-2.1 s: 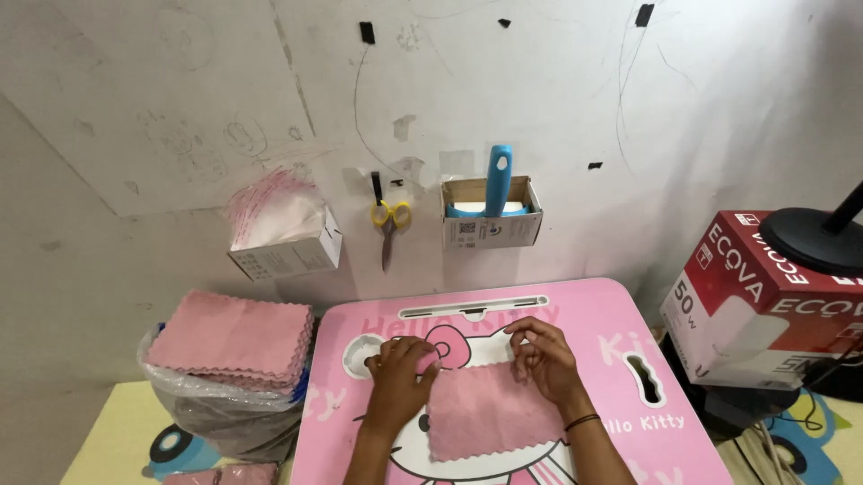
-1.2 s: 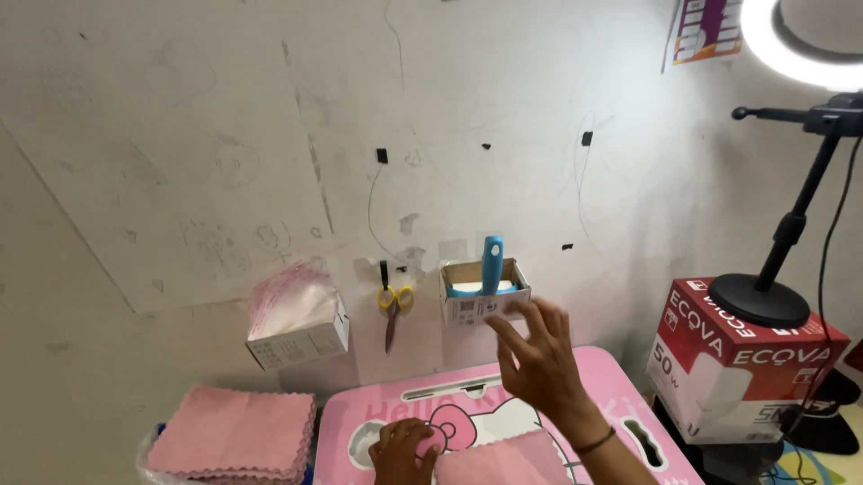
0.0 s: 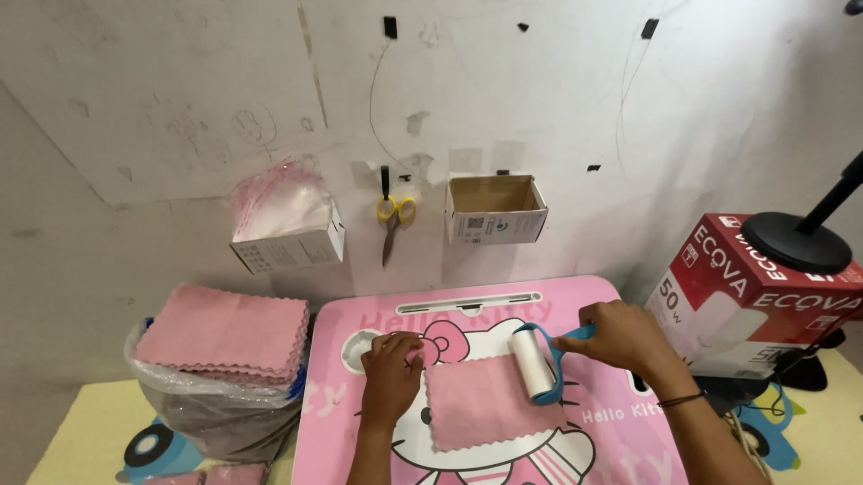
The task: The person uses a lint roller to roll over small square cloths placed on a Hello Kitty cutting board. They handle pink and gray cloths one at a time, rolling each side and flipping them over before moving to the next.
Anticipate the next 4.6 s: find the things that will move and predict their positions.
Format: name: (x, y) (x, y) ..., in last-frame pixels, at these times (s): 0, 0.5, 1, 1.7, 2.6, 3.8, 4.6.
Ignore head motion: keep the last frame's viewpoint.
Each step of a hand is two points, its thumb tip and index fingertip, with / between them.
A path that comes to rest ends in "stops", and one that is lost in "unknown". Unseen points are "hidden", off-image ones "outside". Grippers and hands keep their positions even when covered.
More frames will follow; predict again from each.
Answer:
blue-handled lint roller: (552, 353) (464, 371) (519, 359) (528, 381) (563, 396) (500, 430) (546, 406)
left hand: (420, 356)/(424, 347) (401, 353)/(418, 340) (445, 373)/(435, 356) (418, 360)/(430, 358) (430, 367)/(426, 358) (434, 372)/(427, 356) (406, 370)/(434, 371)
right hand: (553, 343)/(595, 344) (467, 359)/(492, 353) (521, 346)/(568, 349) (525, 370)/(558, 366) (578, 390)/(605, 401) (513, 419)/(554, 425) (563, 442)/(555, 413)

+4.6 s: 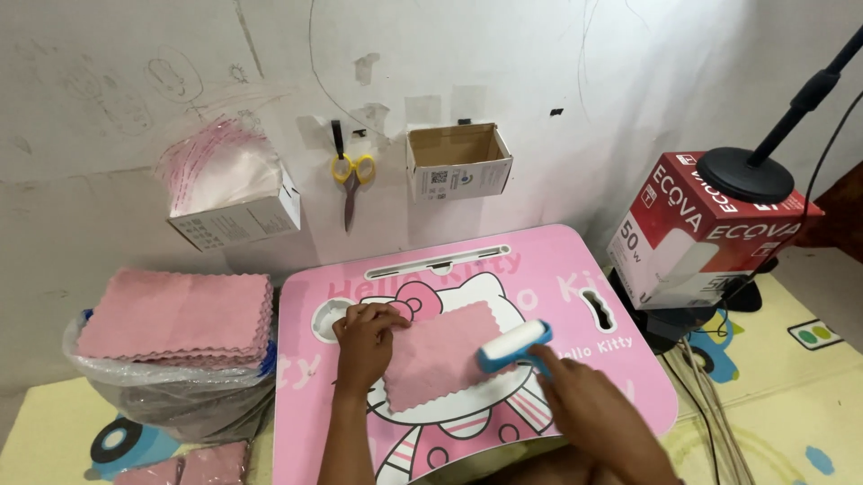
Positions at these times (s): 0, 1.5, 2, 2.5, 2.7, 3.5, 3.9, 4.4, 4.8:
blue-handled lint roller: (520, 350) (489, 320) (482, 376) (461, 372) (437, 315) (445, 369) (439, 380) (419, 367) (375, 327)
left hand: (381, 332)/(410, 330) (419, 338)/(420, 335) (429, 345)/(419, 332) (389, 316)/(400, 310) (385, 314)/(400, 311) (362, 307)/(380, 304) (349, 306)/(364, 302) (340, 308)/(350, 298) (336, 308)/(345, 296)
right hand: (539, 382)/(530, 356) (508, 351)/(497, 326) (502, 395)/(493, 380) (505, 369)/(481, 361) (461, 337)/(450, 323) (464, 377)/(450, 368) (473, 365)/(447, 363) (441, 345)/(437, 350) (398, 326)/(384, 319)

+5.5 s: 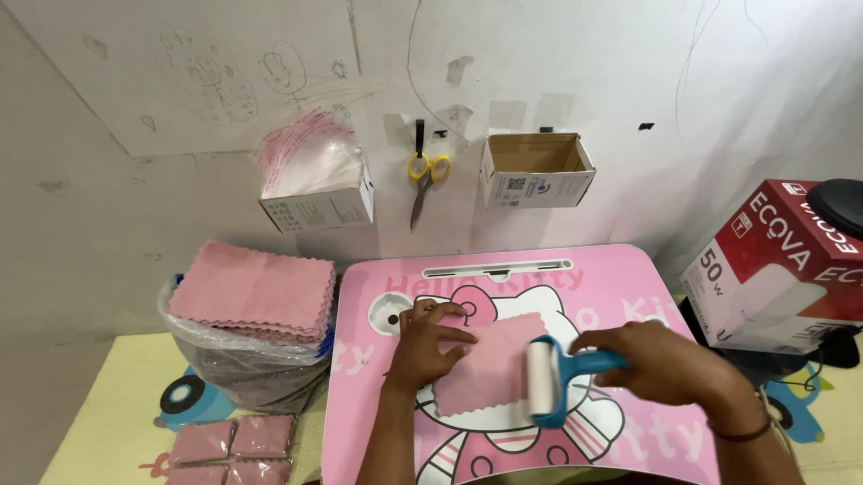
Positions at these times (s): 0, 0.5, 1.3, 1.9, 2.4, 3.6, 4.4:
blue-handled lint roller: (561, 373) (558, 363) (534, 368) (580, 377) (532, 313) (533, 310) (551, 391)
left hand: (469, 348)/(478, 343) (468, 346)/(478, 338) (439, 321)/(446, 312) (441, 317)/(449, 317) (440, 317)/(449, 320) (470, 344)/(475, 330) (473, 341)/(478, 327)
right hand: (597, 384)/(573, 359) (591, 361)/(564, 347) (579, 370)/(545, 353) (612, 379)/(598, 365) (564, 352)/(546, 315) (546, 355)/(544, 321) (577, 431)/(564, 389)

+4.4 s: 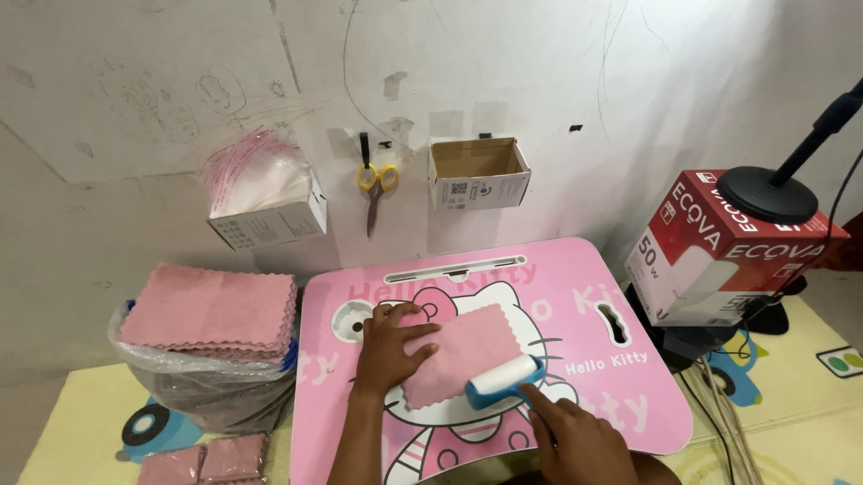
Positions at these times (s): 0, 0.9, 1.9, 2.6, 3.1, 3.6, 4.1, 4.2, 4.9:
blue-handled lint roller: (510, 385) (480, 371) (446, 395) (459, 412) (404, 336) (414, 354) (511, 326) (531, 326) (465, 357)
left hand: (435, 344)/(439, 331) (405, 334)/(415, 321) (385, 316)/(395, 317) (380, 315)/(396, 315) (350, 314)/(374, 298) (349, 310)/(380, 301) (409, 341)/(411, 322) (415, 349)/(419, 328) (397, 332)/(409, 323)
right hand: (534, 421)/(522, 382) (497, 404)/(492, 375) (470, 409)/(461, 405) (476, 449)/(470, 413) (423, 360)/(415, 336) (440, 343)/(428, 340) (545, 321)/(521, 309) (567, 325)/(539, 311) (500, 349)/(472, 341)

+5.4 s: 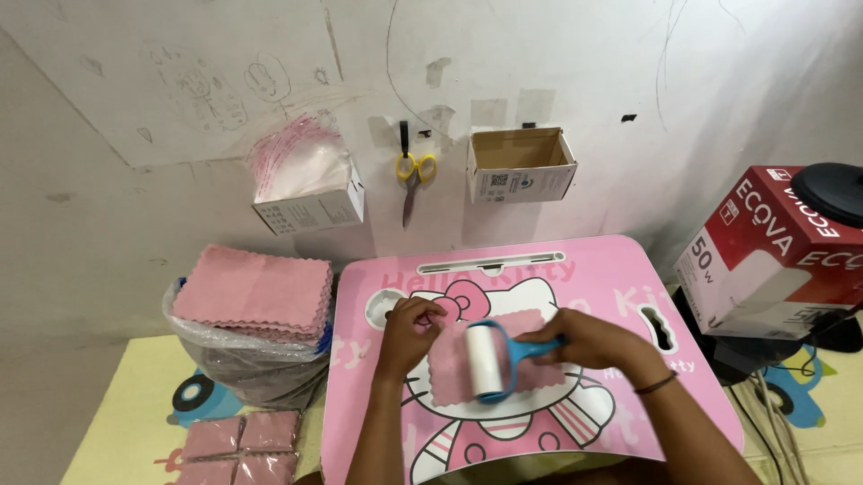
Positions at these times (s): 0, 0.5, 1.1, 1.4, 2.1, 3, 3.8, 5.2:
blue-handled lint roller: (503, 356) (600, 311) (576, 282) (580, 282) (582, 283) (582, 281) (578, 284) (489, 326)
pink and gray two-sided cloth: (491, 357) (491, 357) (495, 344) (498, 346) (542, 325) (494, 340) (527, 360) (502, 360)
left hand: (438, 328)/(447, 316) (453, 324)/(447, 310) (443, 317)/(437, 313) (436, 311)/(435, 315) (473, 289)/(465, 291) (498, 382)/(493, 358) (487, 360)/(502, 343) (437, 333)/(431, 316)
right hand: (535, 362)/(512, 343) (645, 347)/(620, 310) (591, 315)/(594, 297) (597, 312)/(602, 297) (597, 312)/(604, 304) (598, 309)/(599, 308) (603, 305)/(601, 317) (498, 313)/(546, 306)

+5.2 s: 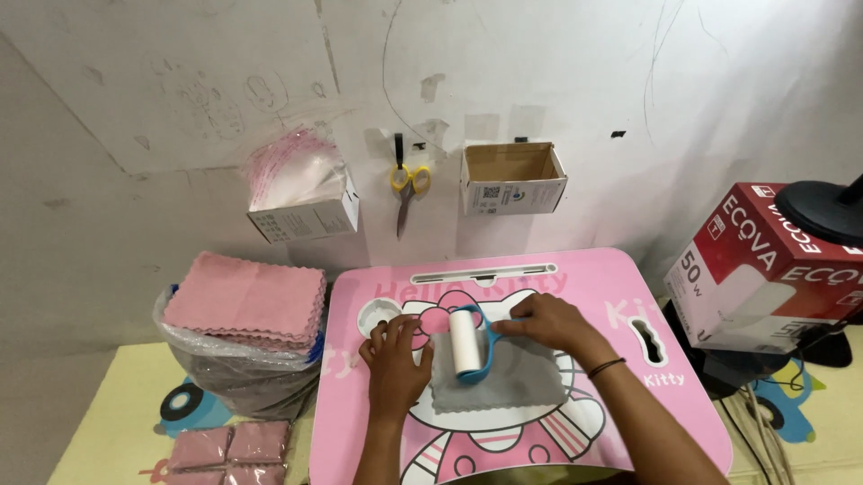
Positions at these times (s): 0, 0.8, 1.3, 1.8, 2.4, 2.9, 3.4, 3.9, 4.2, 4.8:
blue-handled lint roller: (480, 338) (481, 337) (461, 343) (566, 336) (483, 357) (467, 365) (568, 358) (526, 362) (456, 372) (555, 361)
left hand: (429, 345)/(422, 328) (423, 348)/(422, 328) (423, 342)/(419, 326) (427, 343)/(423, 333) (415, 344)/(418, 332) (427, 340)/(417, 330) (422, 344)/(419, 335) (421, 345)/(420, 337) (405, 338)/(413, 330) (426, 345)/(418, 333)
right hand: (489, 326)/(537, 319) (487, 324)/(533, 317) (471, 332)/(515, 331) (577, 326)/(627, 326) (491, 344)/(538, 339) (479, 355)/(524, 352) (583, 349)/(633, 352) (540, 352)/(563, 357) (474, 363)/(489, 368) (571, 355)/(591, 367)

